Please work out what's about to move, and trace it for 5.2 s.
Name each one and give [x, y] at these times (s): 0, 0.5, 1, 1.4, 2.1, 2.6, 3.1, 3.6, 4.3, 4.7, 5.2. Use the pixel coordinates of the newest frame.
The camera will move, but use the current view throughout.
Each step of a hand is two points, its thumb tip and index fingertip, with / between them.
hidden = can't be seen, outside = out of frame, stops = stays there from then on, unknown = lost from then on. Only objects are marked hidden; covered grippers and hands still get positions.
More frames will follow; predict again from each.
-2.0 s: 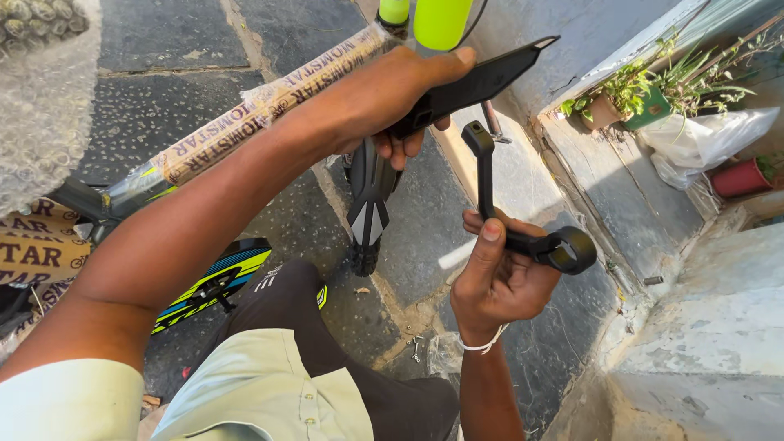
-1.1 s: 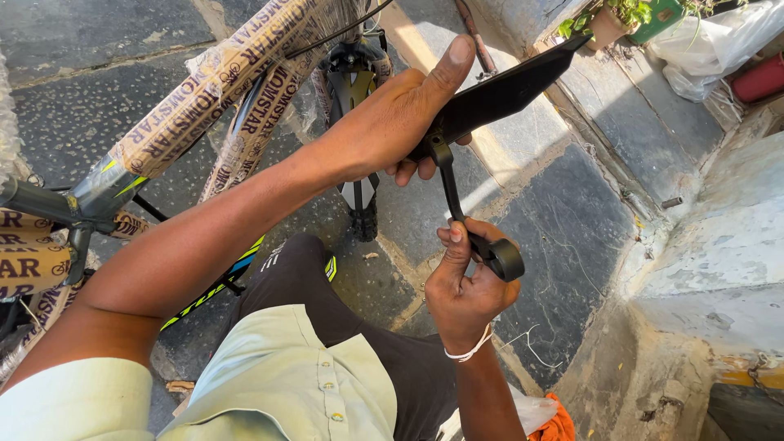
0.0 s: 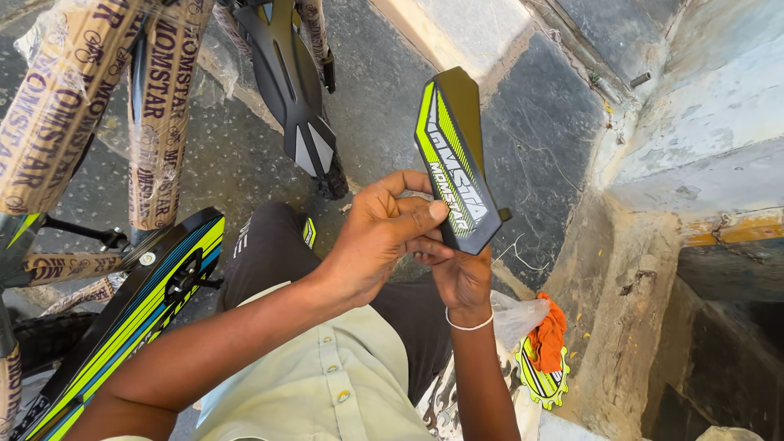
black and neon-green hand guard: [456, 159] [460, 161] [552, 204] [506, 233] [482, 214] [508, 181] [424, 235] [377, 240] [356, 263] [357, 261] [364, 260]
black curved bracket with ring clamp: [496, 220] [509, 242] [523, 321] [541, 238] [512, 222] [469, 256] [369, 275] [349, 263] [324, 301] stops
left hand: [439, 206]/[442, 193] [441, 198]/[462, 197] [482, 215]/[500, 241] [515, 276]/[526, 276] [498, 256]/[508, 259] [445, 211]/[453, 189] [380, 224]/[380, 220] [348, 235]/[348, 237] [319, 260]/[326, 258] [318, 256]/[328, 256] [313, 250]/[326, 260]
right hand: [461, 247]/[447, 211] [492, 253]/[479, 243] [492, 300]/[505, 283] [550, 266]/[530, 251] [516, 257]/[501, 255] [465, 260]/[481, 258] [404, 296]/[414, 280] [441, 260]/[443, 256] [425, 255]/[426, 249] [426, 255]/[425, 248] [419, 253]/[420, 251]

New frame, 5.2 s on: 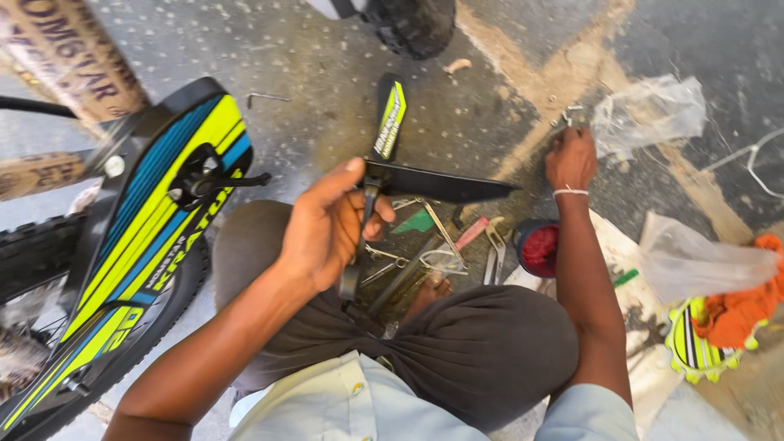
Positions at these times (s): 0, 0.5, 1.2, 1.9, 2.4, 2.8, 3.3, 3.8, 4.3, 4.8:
black and neon-green hand guard: [439, 185] [438, 192] [422, 195] [419, 185] [444, 182] [459, 160] [450, 158] [456, 154] outside hidden
black curved bracket with ring clamp: [360, 245] [353, 263] [351, 274] [355, 260] [377, 254] [395, 232] [390, 228] [398, 227] [374, 275] hidden
left hand: [351, 161]/[374, 177] [339, 155]/[380, 188] [338, 156]/[378, 194] [337, 152]/[377, 179] [363, 145]/[401, 176] [381, 126]/[414, 155] [374, 125]/[407, 156] [373, 124]/[407, 153] [348, 200]/[390, 233] unknown
right hand: [559, 142]/[561, 139] [557, 150]/[558, 140] [581, 155]/[585, 142] [575, 121]/[577, 117] [570, 142]/[574, 138] [570, 140]/[574, 140] [587, 147]/[587, 143] [576, 147]/[580, 147] [647, 207]/[646, 188] unknown

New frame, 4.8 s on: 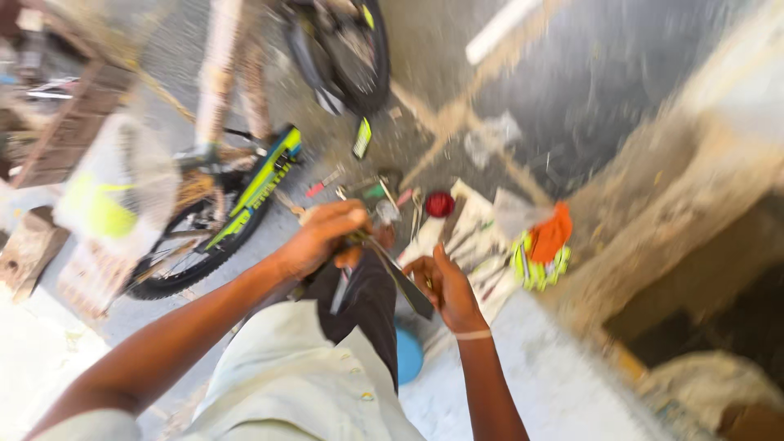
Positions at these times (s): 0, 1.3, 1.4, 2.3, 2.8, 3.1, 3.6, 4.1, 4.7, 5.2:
black and neon-green hand guard: [398, 277] outside outside outside outside outside outside outside outside outside
black curved bracket with ring clamp: [343, 255] outside outside outside outside outside outside hidden hidden hidden
left hand: [356, 214]/[365, 233] outside outside outside outside outside outside outside outside outside
right hand: [444, 246]/[412, 275] outside outside outside outside outside outside outside outside outside

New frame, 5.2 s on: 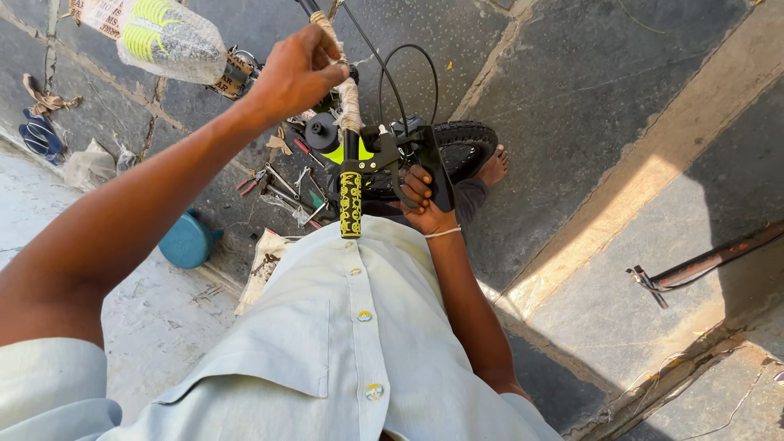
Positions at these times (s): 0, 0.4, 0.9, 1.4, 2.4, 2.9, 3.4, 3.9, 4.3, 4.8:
black and neon-green hand guard: [435, 169] [439, 177] [439, 188] [443, 187] [570, 190] [370, 107] [349, 92] [362, 102] [391, 119] [399, 125]
black curved bracket with ring clamp: hidden hidden hidden hidden [276, 179] [345, 143] [348, 132] [349, 131] [367, 133] [375, 136]
left hand: [342, 75]/[333, 66] [358, 131]/[340, 116] [357, 177]/[359, 165] [354, 187]/[353, 178] [249, 178]/[245, 177] [304, 133]/[317, 126] [344, 146]/[334, 126] [330, 144]/[328, 128] [305, 146]/[313, 131] [325, 137]/[331, 119]
right hand: [421, 167]/[429, 179] [425, 175]/[432, 188] [438, 175]/[435, 200] [446, 175]/[443, 198] [562, 148]/[547, 157] [343, 125]/[375, 120] [339, 106]/[355, 92] [336, 108]/[361, 102] [351, 107]/[373, 99] [363, 105]/[378, 93]

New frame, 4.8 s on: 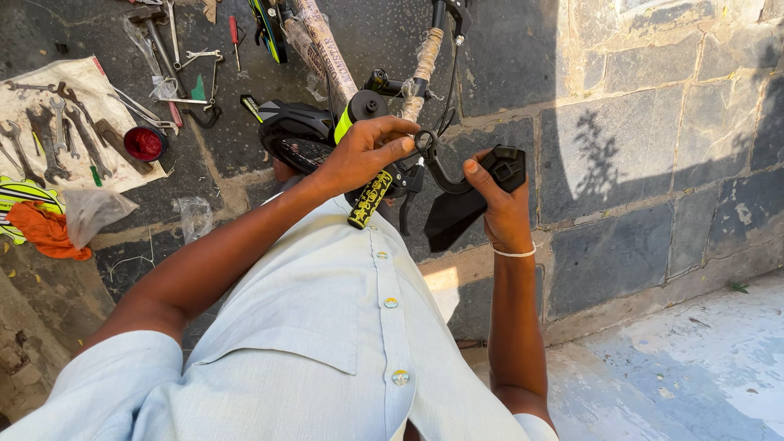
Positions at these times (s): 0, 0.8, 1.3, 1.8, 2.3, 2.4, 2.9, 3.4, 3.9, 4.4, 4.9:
black and neon-green hand guard: [475, 198] [404, 223] [383, 195] [400, 191] [388, 183] [387, 182] [390, 185] [396, 187] [390, 185] [393, 186] [409, 211]
black curved bracket with ring clamp: [446, 184] hidden hidden hidden [390, 170] [390, 167] [391, 164] [394, 163] hidden hidden hidden
left hand: [407, 145]/[414, 133] [385, 126]/[383, 125] [422, 135]/[417, 125] [403, 163]/[412, 145] [394, 158]/[403, 148] [396, 158]/[403, 147] [397, 146]/[401, 142] [390, 140]/[399, 145] [405, 140]/[377, 151] [410, 137]/[392, 155] [405, 144]/[389, 157]
right hand: [470, 167]/[475, 165] [419, 200]/[411, 205] [400, 184]/[393, 169] [395, 173]/[400, 168] [387, 167]/[393, 164] [386, 167]/[393, 165] [386, 173]/[395, 171] [396, 174]/[402, 174] [389, 177]/[398, 173] [394, 175]/[399, 171] [409, 196]/[408, 191]

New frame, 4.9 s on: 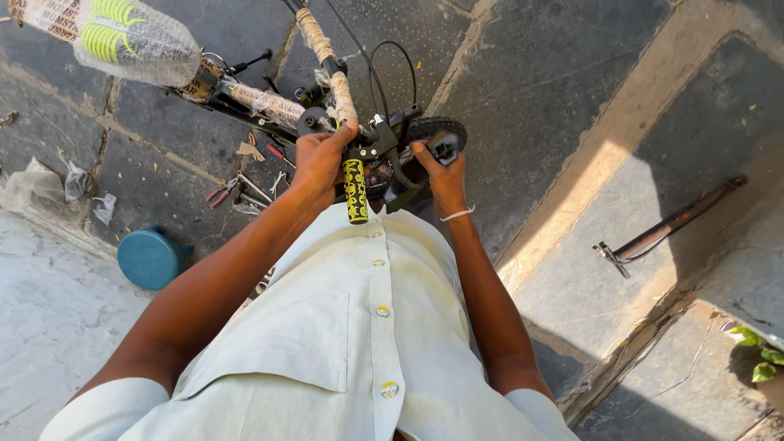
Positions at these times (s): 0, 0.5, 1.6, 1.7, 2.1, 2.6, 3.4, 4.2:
black and neon-green hand guard: [431, 162] [431, 144] [444, 137] [464, 131] [479, 107] [475, 111] [455, 107] [442, 115]
left hand: [354, 124]/[361, 143] [358, 125]/[352, 145] [371, 129]/[348, 159] [366, 117]/[360, 149] [356, 119]/[359, 143] [354, 119]/[364, 144] [350, 109]/[367, 134] [363, 99]/[345, 102]
right hand: [416, 151]/[416, 146] [415, 132]/[420, 119] [428, 131]/[440, 138] [445, 118]/[462, 127] [468, 86]/[480, 95] [459, 92]/[469, 102] [449, 105]/[442, 98] [439, 117]/[436, 109]

